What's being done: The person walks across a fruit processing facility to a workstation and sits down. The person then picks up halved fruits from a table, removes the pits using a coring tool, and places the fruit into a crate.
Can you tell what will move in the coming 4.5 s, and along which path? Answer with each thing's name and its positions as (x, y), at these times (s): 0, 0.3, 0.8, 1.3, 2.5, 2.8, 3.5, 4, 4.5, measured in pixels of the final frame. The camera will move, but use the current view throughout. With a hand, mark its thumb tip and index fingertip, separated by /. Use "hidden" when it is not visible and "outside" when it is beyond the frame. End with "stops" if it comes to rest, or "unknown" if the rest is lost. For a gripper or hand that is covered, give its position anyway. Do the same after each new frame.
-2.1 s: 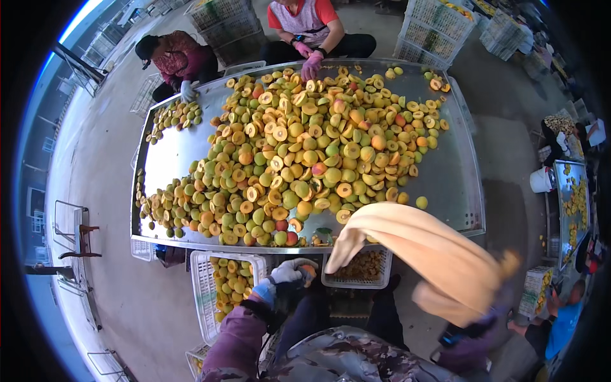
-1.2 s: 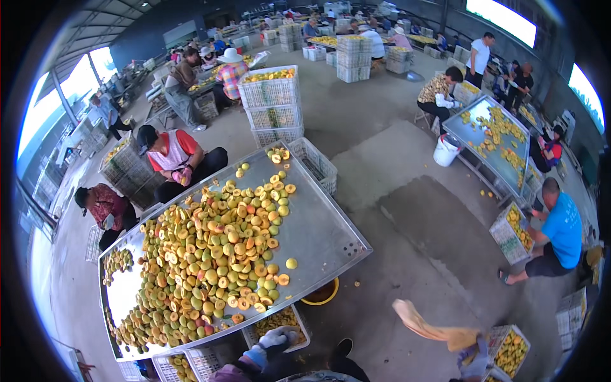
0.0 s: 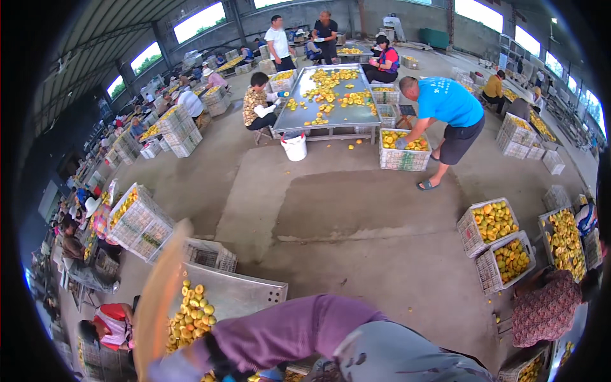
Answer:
coring tool with yellow wooden handle: (441, 244) (398, 266) (203, 315) (295, 271) hidden hidden (281, 182) (227, 134) (210, 121)
left hand: (299, 343)/(299, 337) (305, 330)/(305, 324) (283, 313)/(281, 308) (329, 379)/(327, 378) outside outside (305, 327)/(303, 328) (241, 264)/(243, 264) (224, 257)/(227, 262)

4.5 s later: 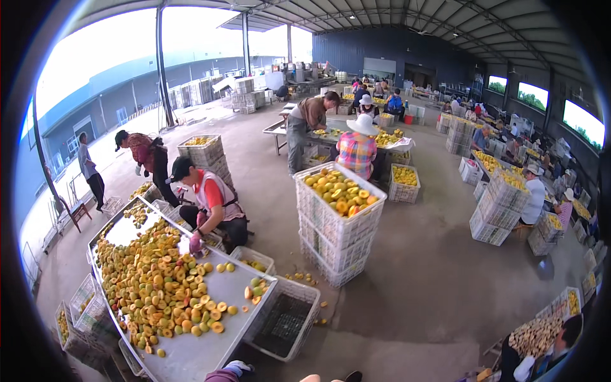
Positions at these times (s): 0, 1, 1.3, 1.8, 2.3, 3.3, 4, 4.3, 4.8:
coring tool with yellow wooden handle: (484, 374) (467, 217) (459, 197) (382, 154) (354, 150) (276, 126) (252, 119) (246, 111) (254, 110)
left hand: (254, 370)/(253, 369) (406, 226)/(406, 225) (403, 208)/(401, 208) (372, 185)/(369, 185) (338, 176)/(336, 176) (258, 152)/(255, 156) (239, 130)/(237, 133) (227, 135)/(226, 138) (235, 115)/(235, 116)
right hand: outside (472, 244)/(474, 244) (458, 199)/(459, 199) (384, 154)/(383, 153) (355, 150)/(355, 151) (277, 126)/(277, 126) (253, 119)/(253, 118) (246, 111)/(246, 112) (252, 110)/(253, 111)

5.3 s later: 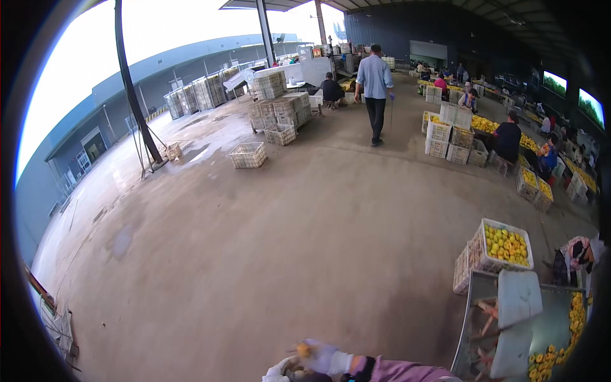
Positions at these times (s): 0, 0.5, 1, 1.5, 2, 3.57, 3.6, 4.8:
coring tool with yellow wooden handle: (305, 350) (314, 212) (345, 157) (344, 137) (350, 116) (307, 98) (307, 98) (338, 85)
left hand: (299, 370)/(301, 359) (320, 218)/(321, 225) (350, 160)/(350, 164) (351, 138)/(350, 142) (355, 117)/(357, 121) (312, 100)/(312, 100) (312, 100)/(312, 101) (339, 85)/(340, 86)
right hand: (297, 359)/(290, 347) (366, 251)/(363, 251) (407, 199)/(411, 205) (372, 149)/(372, 153) (423, 174)/(426, 178) (325, 94)/(326, 95) (325, 94)/(326, 95) (359, 94)/(360, 95)

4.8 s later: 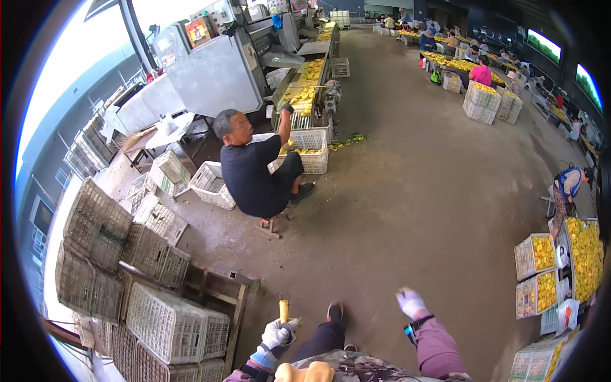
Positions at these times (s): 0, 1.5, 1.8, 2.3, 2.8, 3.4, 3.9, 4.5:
coring tool with yellow wooden handle: (284, 310) (301, 117) (306, 115) (338, 108) (359, 117) (403, 156) (462, 218) (497, 353)
long metal hook rod with yellow shaft: hidden (301, 79) (304, 84) (297, 90) (299, 81) (255, 69) (116, 149) hidden
left hand: (292, 321)/(296, 324) (309, 116)/(310, 121) (314, 111)/(316, 115) (342, 104)/(346, 107) (361, 112)/(364, 115) (399, 148)/(399, 150) (452, 209)/(447, 212) (489, 354)/(483, 350)
right hand: (395, 296)/(398, 296) (339, 93)/(340, 90) (324, 92)/(323, 87) (319, 100)/(320, 100) (330, 91)/(333, 94) (324, 92)/(322, 98) (285, 191)/(294, 194) outside

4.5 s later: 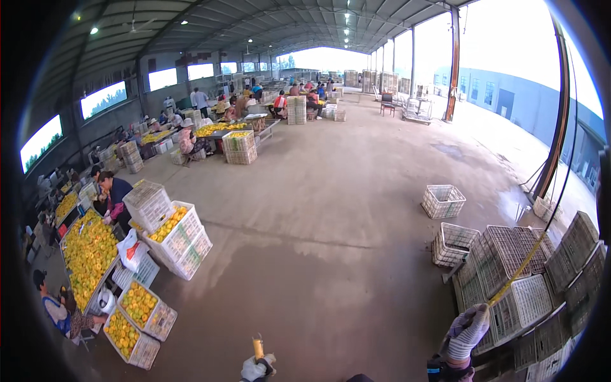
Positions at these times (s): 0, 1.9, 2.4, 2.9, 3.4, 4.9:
coring tool with yellow wooden handle: (258, 349) (328, 140) (330, 126) (339, 118) (340, 112) (347, 101)
long metal hook rod with yellow shaft: (551, 220) (381, 154) (375, 139) (373, 134) (369, 117) (365, 95)
left hand: (271, 356)/(273, 361) (333, 140)/(333, 143) (333, 127)/(333, 129) (341, 118)/(341, 120) (342, 112)/(342, 114) (349, 101)/(349, 102)
right hand: (482, 307)/(470, 315) (392, 177)/(394, 179) (382, 157)/(383, 159) (379, 151)/(381, 152) (375, 131)/(375, 132) (371, 106)/(370, 107)

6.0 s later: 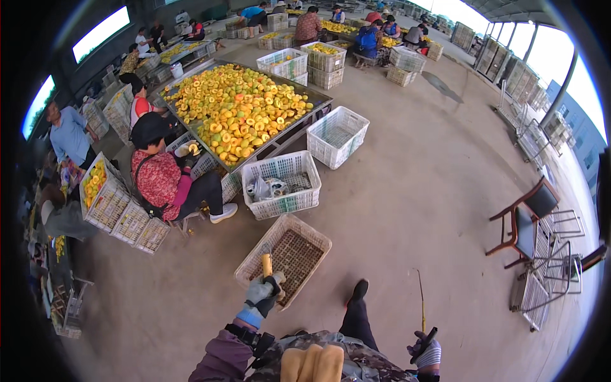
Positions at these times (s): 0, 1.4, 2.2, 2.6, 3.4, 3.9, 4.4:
coring tool with yellow wooden handle: (267, 265) hidden (359, 111) (359, 80) (353, 56) (340, 49) (329, 44)
long metal hook rod with yellow shaft: (422, 303) (341, 111) (358, 102) hidden hidden hidden hidden
left hand: (276, 275)/(279, 279) (308, 186)/(310, 192) (364, 111)/(365, 116) (366, 81)/(366, 85) (358, 56)/(358, 60) (344, 49)/(345, 52) (333, 45)/(334, 47)
right hand: (424, 332)/(416, 333) (332, 156)/(333, 159) (428, 140)/(427, 142) (433, 129)/(434, 132) (400, 80)/(400, 82) (365, 60)/(366, 62) (373, 65)/(374, 67)

